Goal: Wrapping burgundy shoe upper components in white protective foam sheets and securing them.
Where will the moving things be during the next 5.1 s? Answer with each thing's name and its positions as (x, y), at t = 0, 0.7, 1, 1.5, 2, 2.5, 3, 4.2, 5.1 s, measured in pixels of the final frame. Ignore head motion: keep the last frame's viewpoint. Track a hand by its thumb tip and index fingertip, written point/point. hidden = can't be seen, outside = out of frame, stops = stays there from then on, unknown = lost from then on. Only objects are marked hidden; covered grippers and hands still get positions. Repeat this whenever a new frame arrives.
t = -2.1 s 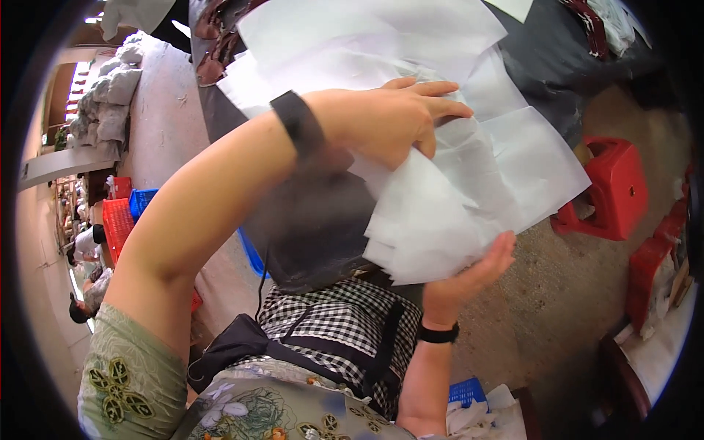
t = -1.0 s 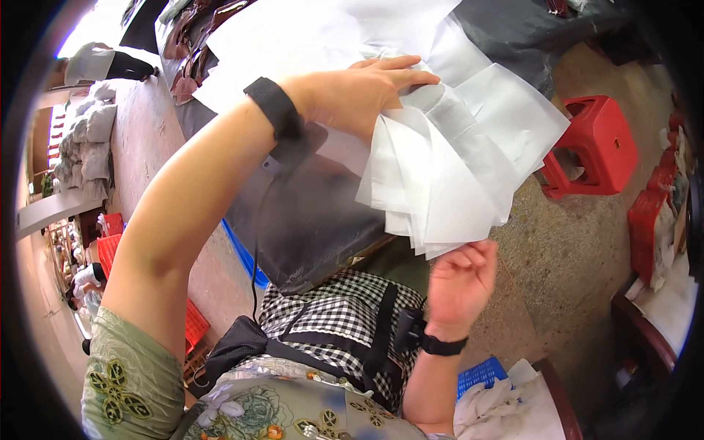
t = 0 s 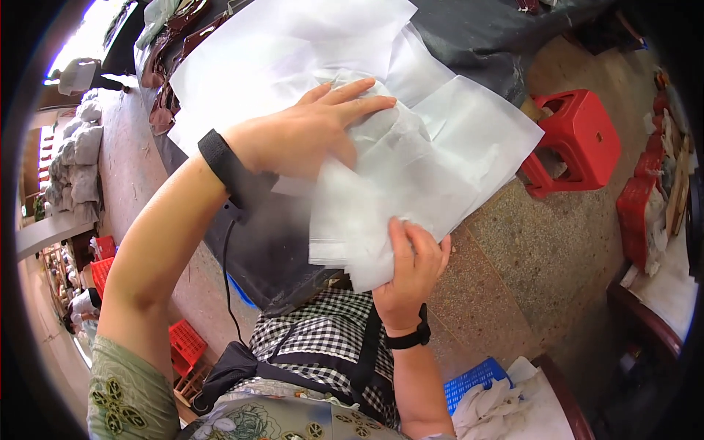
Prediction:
bundle of white foam sheets with burgundy shoe uppers: (368, 137) (359, 126) (351, 125) (349, 106) (336, 99) (334, 91) (323, 96) (324, 104) (313, 95)
left hand: (330, 181)/(340, 169) (320, 185)/(335, 163) (330, 182)/(331, 159) (354, 160)/(337, 144) (366, 145)/(350, 124) (364, 187)/(384, 146) (366, 191)/(385, 154) (370, 177)/(382, 143) (375, 174)/(375, 151)
right hand: (388, 250)/(394, 225) (402, 218)/(409, 213) (428, 210)/(417, 214) (422, 238)/(451, 204) (357, 178)/(390, 123) (384, 166)/(408, 120) (419, 114)/(450, 90) (409, 115)/(415, 106) (394, 172)/(388, 131)

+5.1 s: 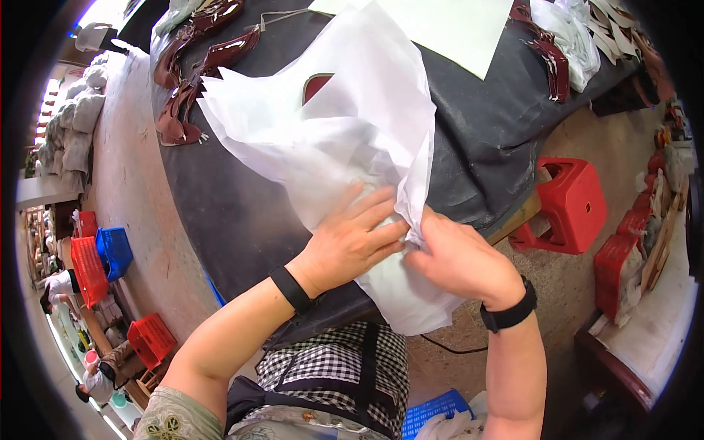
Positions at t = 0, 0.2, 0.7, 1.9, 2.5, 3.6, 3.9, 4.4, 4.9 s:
bundle of white foam sheets with burgundy shoe uppers: (352, 159) (349, 159) (335, 162) (341, 153) (332, 156) (330, 151) (325, 148) (333, 145) (341, 151)
left hand: (396, 247)/(400, 227) (386, 240)/(391, 225) (325, 131)/(311, 48) (369, 51)/(358, 19) (347, 113)/(338, 77) (293, 120)/(275, 124) (270, 63)/(265, 55) (350, 114)/(364, 98) (364, 250)/(386, 227)
right hand: (415, 251)/(413, 209) (383, 276)/(415, 204) (381, 268)/(414, 208) (384, 282)/(412, 215) (384, 282)/(411, 215) (384, 280)/(413, 213) (382, 281)/(411, 213) (381, 281)/(408, 214) (398, 262)/(414, 209)

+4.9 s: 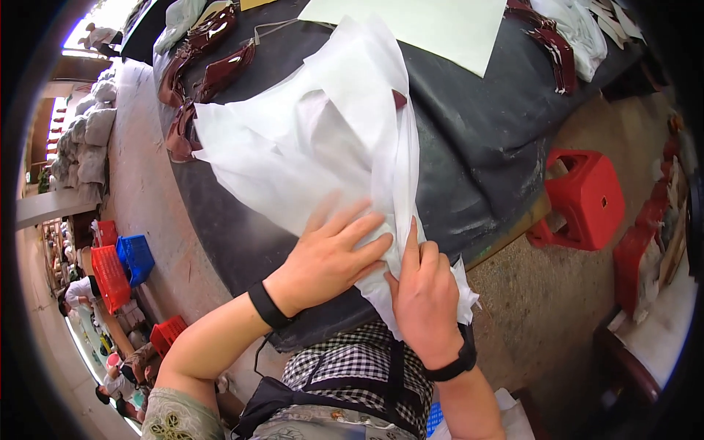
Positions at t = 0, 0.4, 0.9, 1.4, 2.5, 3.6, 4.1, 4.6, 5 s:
bundle of white foam sheets with burgundy shoe uppers: (341, 165) (347, 173) (346, 181) (344, 188) (321, 166) (316, 178) (327, 181) (319, 188) (319, 184)
thin translucent tie strip: hidden hidden hidden hidden hidden (343, 33) (417, 76) (438, 208) (421, 221)
left hand: (368, 262)/(388, 239) (381, 260)/(412, 256) (373, 260)/(383, 260) (374, 258)/(385, 257) (375, 275)/(417, 255) (378, 284)/(413, 261) (385, 281)/(413, 261) (374, 282)/(404, 262) (376, 274)/(399, 264)
right hand: (403, 271)/(416, 220) (393, 291)/(400, 265) (415, 273)/(442, 237) (418, 234)/(408, 232) (389, 282)/(395, 261) (351, 32)/(356, 34) (485, 155)/(486, 151) (456, 222)/(454, 210) (448, 292)/(445, 285)

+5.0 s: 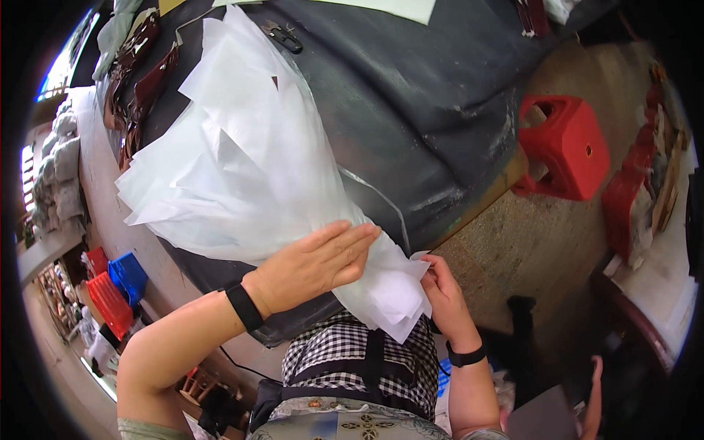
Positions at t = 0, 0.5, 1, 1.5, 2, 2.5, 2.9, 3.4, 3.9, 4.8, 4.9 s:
bundle of white foam sheets with burgundy shoe uppers: (259, 181) (261, 185) (289, 179) (278, 177) (256, 166) (243, 182) (245, 179) (249, 181) (248, 188) (245, 182) (244, 182)
thin translucent tie strip: (380, 196) (332, 155) (308, 89) (362, 248) (301, 83) (314, 95) (319, 97) (320, 102) (362, 130) (359, 177) (361, 179)
left hand: (337, 265)/(359, 250) (315, 262)/(352, 243) (350, 227)/(368, 160) (386, 215)/(395, 148) (369, 218)/(383, 170) (379, 230)/(373, 200) (382, 216)/(372, 209) (372, 207)/(372, 202) (372, 210)/(371, 211) (361, 196)/(357, 188) (360, 192)/(356, 184)
right hand: (419, 271)/(416, 262) (415, 261)/(401, 248) (388, 255)/(401, 241) (360, 274)/(367, 275) (374, 260)/(374, 252) (386, 193)/(391, 183) (404, 200)/(411, 186) (354, 97)/(369, 103) (360, 113)/(369, 121) (368, 186)/(363, 181) (367, 193)/(362, 183)

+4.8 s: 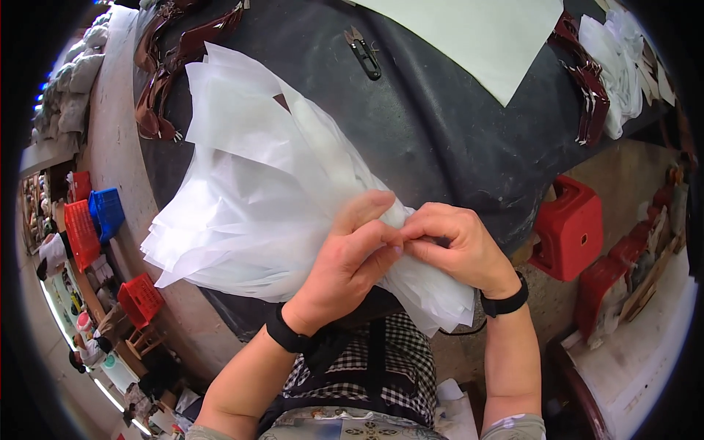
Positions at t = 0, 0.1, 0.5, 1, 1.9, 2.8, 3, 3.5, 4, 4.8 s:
bundle of white foam sheets with burgundy shoe uppers: (286, 198) (285, 199) (287, 199) (283, 198) (288, 201) (283, 206) (286, 204) (287, 206) (275, 202) (269, 211)
thin translucent tie strip: (400, 233) (402, 237) (397, 240) (378, 264) (384, 278) (382, 264) (382, 261) (391, 254) (360, 272) (353, 279)
left hand: (396, 251)/(396, 244) (396, 247)/(396, 240) (394, 250)/(390, 238) (367, 275)/(366, 264) (375, 284)/(370, 272) (372, 275)/(372, 262) (362, 276)/(360, 273) (385, 309)/(391, 302) (354, 291)/(347, 281) (347, 287)/(346, 270)
right hand: (406, 245)/(402, 238) (404, 252)/(401, 241) (394, 256)/(395, 244) (390, 265)/(384, 264) (392, 282)/(395, 277) (387, 268)/(390, 265) (400, 254)/(406, 251) (393, 246)/(398, 249) (378, 262)/(378, 259) (363, 267)/(363, 268)

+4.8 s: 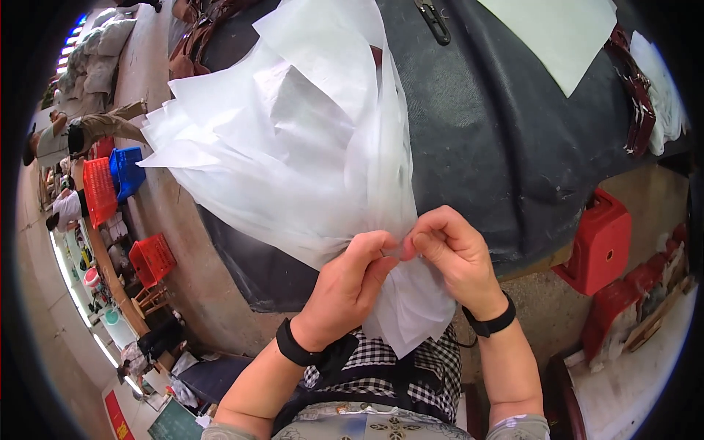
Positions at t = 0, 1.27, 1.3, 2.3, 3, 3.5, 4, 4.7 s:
bundle of white foam sheets with burgundy shoe uppers: (313, 165) (311, 172) (313, 170) (319, 170) (319, 186) (319, 182) (321, 182) (308, 160)
thin translucent tie strip: (398, 253) (378, 253) (382, 250) (370, 268) (388, 276) (387, 259) stops
left hand: (390, 262)/(392, 242) (371, 261)/(366, 237) (372, 261)/(367, 238) (357, 266)/(345, 229) (368, 275)/(375, 266) (374, 272)/(375, 260) (371, 270)/(369, 264) (263, 266)/(254, 249)
right hand: (411, 240)/(410, 242) (389, 268)/(383, 262) (390, 266)/(385, 260) (384, 272)/(377, 264) (390, 285)/(386, 278) (391, 267)/(391, 264) (387, 274)/(389, 271) (431, 251)/(444, 200)

